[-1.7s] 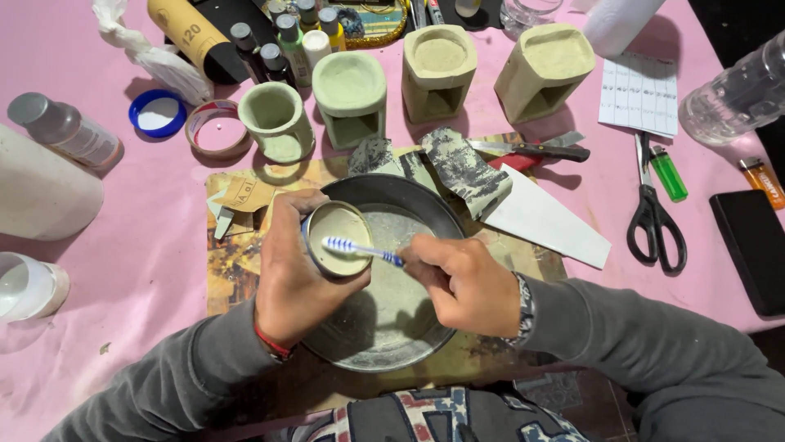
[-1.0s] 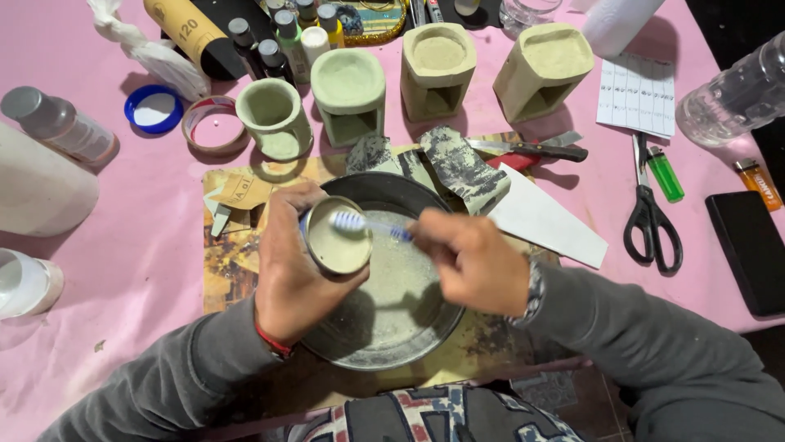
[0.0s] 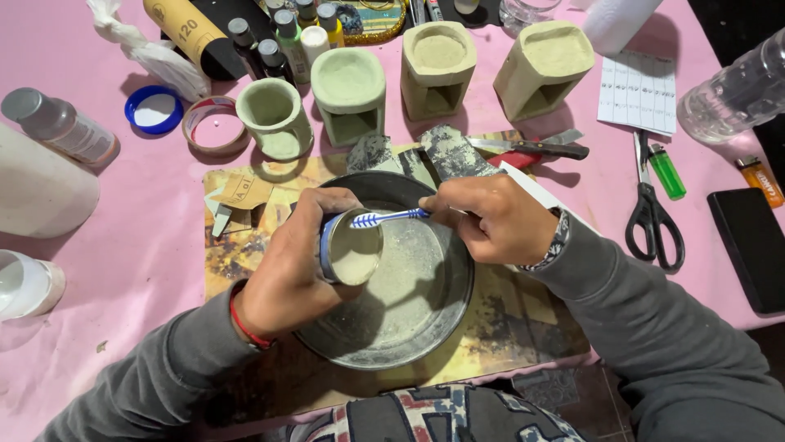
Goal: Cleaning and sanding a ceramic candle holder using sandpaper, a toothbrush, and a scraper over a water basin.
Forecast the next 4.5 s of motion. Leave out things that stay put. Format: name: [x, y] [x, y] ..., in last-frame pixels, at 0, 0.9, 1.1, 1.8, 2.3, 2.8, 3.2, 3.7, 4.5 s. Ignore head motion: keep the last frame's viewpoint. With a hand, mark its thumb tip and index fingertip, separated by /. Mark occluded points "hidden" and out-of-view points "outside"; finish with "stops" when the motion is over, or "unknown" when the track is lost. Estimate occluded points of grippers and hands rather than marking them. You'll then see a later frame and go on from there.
small round blue and red tin with cement filling: [350, 248] [357, 255] [354, 247] [358, 251] [360, 229] [343, 244] stops
blue and white toothbrush: [415, 214] [449, 199] [447, 200] [412, 236] [448, 179] [433, 210] [413, 227] [401, 244] [389, 261]
left hand: [361, 280]/[349, 208] [360, 292]/[358, 217] [362, 282]/[355, 206] [374, 286]/[357, 226] [367, 260]/[363, 211] [308, 189]/[379, 212] [318, 198]/[379, 218] [321, 202]/[369, 215] [316, 195]/[373, 205]
right hand: [465, 219]/[433, 209] [477, 207]/[462, 189] [465, 213]/[465, 191] [454, 233]/[424, 220] [467, 191]/[464, 173] [451, 216]/[449, 202] [437, 240]/[426, 222] [424, 263]/[409, 247] [417, 273]/[412, 262]

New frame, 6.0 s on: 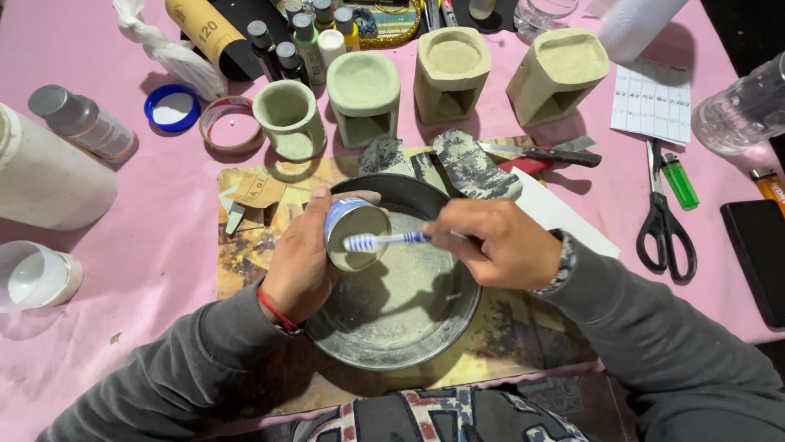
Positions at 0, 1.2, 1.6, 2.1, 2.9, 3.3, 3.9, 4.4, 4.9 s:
small round blue and red tin with cement filling: [356, 233] [361, 245] [365, 256] [365, 261] [352, 237] [345, 226] stops
blue and white toothbrush: [417, 237] [422, 237] [425, 248] [433, 238] [423, 245] [427, 214] [416, 240] [424, 233] [415, 249]
left hand: [319, 188]/[373, 201] [329, 198]/[371, 220] [342, 206]/[379, 235] [349, 211]/[377, 245] [329, 187]/[375, 211] [311, 182]/[362, 193] [311, 178]/[366, 185] [305, 183]/[363, 186] [301, 187]/[360, 187]
right hand: [443, 252]/[434, 246] [447, 250]/[443, 241] [447, 237]/[446, 233] [453, 229]/[460, 225] [448, 238]/[443, 232] [446, 222]/[451, 220] [442, 245]/[431, 239] [459, 238]/[441, 234] [448, 248]/[434, 242]

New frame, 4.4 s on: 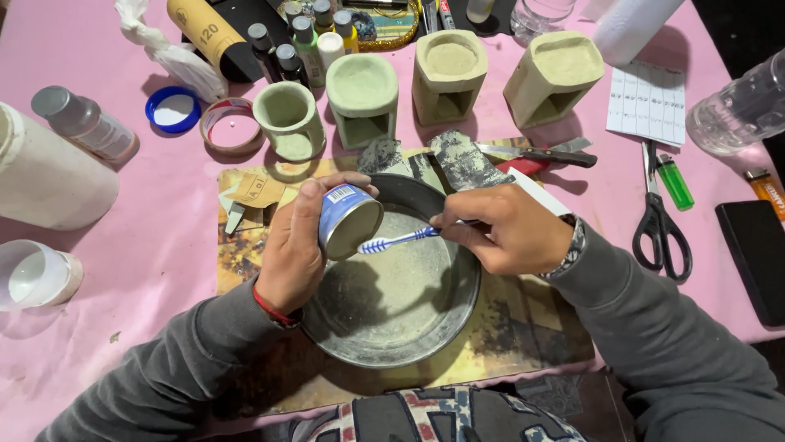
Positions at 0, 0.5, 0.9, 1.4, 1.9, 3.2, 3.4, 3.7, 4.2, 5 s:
blue and white toothbrush: [424, 232] [415, 247] [428, 226] [423, 228] [416, 235] [416, 222] [411, 243] [422, 215] [405, 252] [427, 219]
left hand: [306, 180]/[363, 184] [302, 185]/[360, 185] [307, 186]/[361, 186] [306, 188]/[359, 190] [299, 184]/[354, 185] [296, 181]/[346, 182] [299, 180]/[346, 184] [310, 187]/[356, 191] [302, 184]/[342, 185] [325, 193]/[362, 205]
right hand: [459, 237]/[441, 233] [448, 246]/[433, 240] [471, 237]/[453, 236] [467, 235]/[451, 226] [463, 234]/[442, 227] [457, 244]/[434, 235] [436, 252]/[432, 246] [447, 224]/[446, 218] [430, 262]/[422, 255] [452, 226]/[447, 219]

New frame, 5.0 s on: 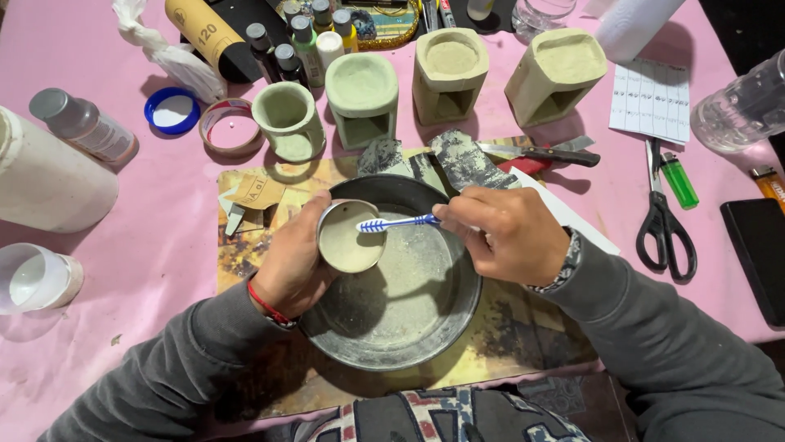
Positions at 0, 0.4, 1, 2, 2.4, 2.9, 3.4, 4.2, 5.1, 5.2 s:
small round blue and red tin with cement filling: [351, 236] [350, 236] [356, 248] [361, 257] [359, 255] [355, 246] [353, 233] [351, 233] [361, 241] [362, 243]
blue and white toothbrush: [426, 220] [424, 237] [426, 250] [425, 230] [428, 223] [441, 206] [523, 213] [453, 219] [449, 205] [448, 204]
left hand: [324, 194]/[361, 206] [325, 196]/[357, 206] [337, 202]/[366, 229] [346, 208]/[369, 233] [341, 206]/[365, 235] [341, 201]/[353, 223] [366, 267]/[350, 187] [376, 265]/[340, 184] [335, 201]/[377, 228] [338, 203]/[379, 240]
right hand: [450, 226]/[445, 219] [451, 242]/[442, 235] [447, 251]/[448, 247] [448, 230]/[449, 225] [447, 223]/[458, 220] [472, 219]/[462, 211] [504, 212]/[510, 194] [472, 238]/[452, 217] [468, 216]/[463, 204] [469, 213]/[464, 199]

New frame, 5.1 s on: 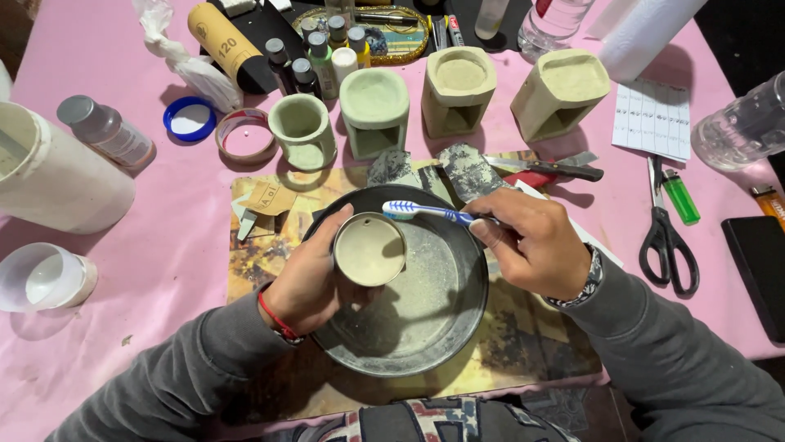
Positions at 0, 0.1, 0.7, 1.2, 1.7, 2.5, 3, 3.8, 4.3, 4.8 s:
small round blue and red tin with cement filling: [369, 249] [370, 252] [374, 264] [378, 281] [378, 280] [369, 247] [376, 254] [372, 234] stops
blue and white toothbrush: [457, 216] [457, 215] [452, 222] [443, 248] [460, 202] [443, 217] [440, 218] [430, 224] [439, 241] [441, 256]
left hand: [344, 209]/[385, 237] [347, 212]/[387, 249] [357, 219]/[396, 260] [372, 240]/[391, 289] [374, 234]/[391, 284] [345, 212]/[382, 217] [354, 217]/[390, 224] [343, 198]/[387, 199] [345, 195]/[382, 206] [337, 184]/[381, 199]
right hand: [476, 227]/[472, 215] [477, 224]/[473, 210] [474, 230]/[468, 212] [471, 250]/[457, 234] [479, 214]/[471, 197] [473, 225]/[460, 206] [466, 221]/[457, 210] [457, 232]/[449, 218] [480, 241]/[458, 223] [465, 264]/[460, 249]

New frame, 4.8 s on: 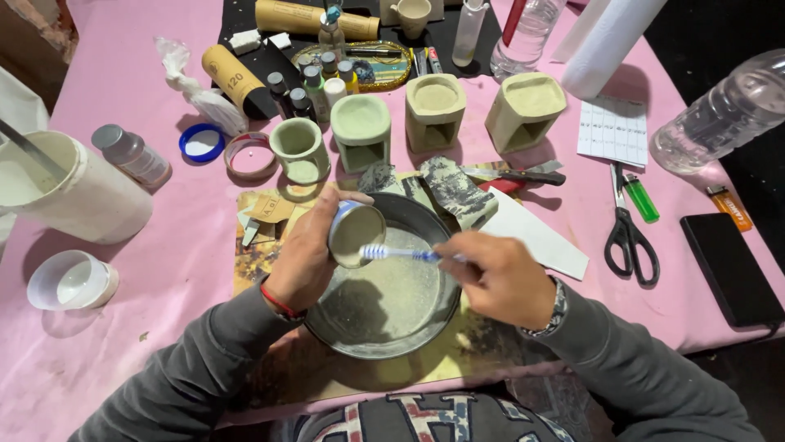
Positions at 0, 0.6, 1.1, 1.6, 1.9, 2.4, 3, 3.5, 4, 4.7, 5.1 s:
small round blue and red tin with cement filling: [356, 233] [371, 246] [359, 267] [353, 266] [357, 266] [347, 264] [357, 272] [350, 270] [349, 271] [340, 250] [350, 249]
blue and white toothbrush: [426, 255] [445, 241] [434, 259] [425, 268] [428, 265] [452, 249] [418, 267] [440, 239] [431, 244] [447, 225] [449, 228]
left hand: [327, 190]/[369, 204] [395, 280]/[373, 212] [380, 297]/[352, 222] [373, 291]/[357, 235] [373, 293]/[365, 236] [363, 293]/[351, 229] [370, 304]/[370, 240] [362, 303]/[366, 241] [367, 305]/[353, 224] [310, 211]/[363, 227] [320, 224]/[360, 225]
right hand: [448, 262]/[444, 247] [457, 265]/[455, 254] [451, 278]/[441, 266] [456, 267]/[452, 263] [455, 267]/[448, 265] [475, 252]/[469, 248] [456, 262]/[435, 252] [458, 242]/[458, 240] [465, 251]/[442, 244] [459, 236]/[453, 226] [461, 237]/[455, 227]

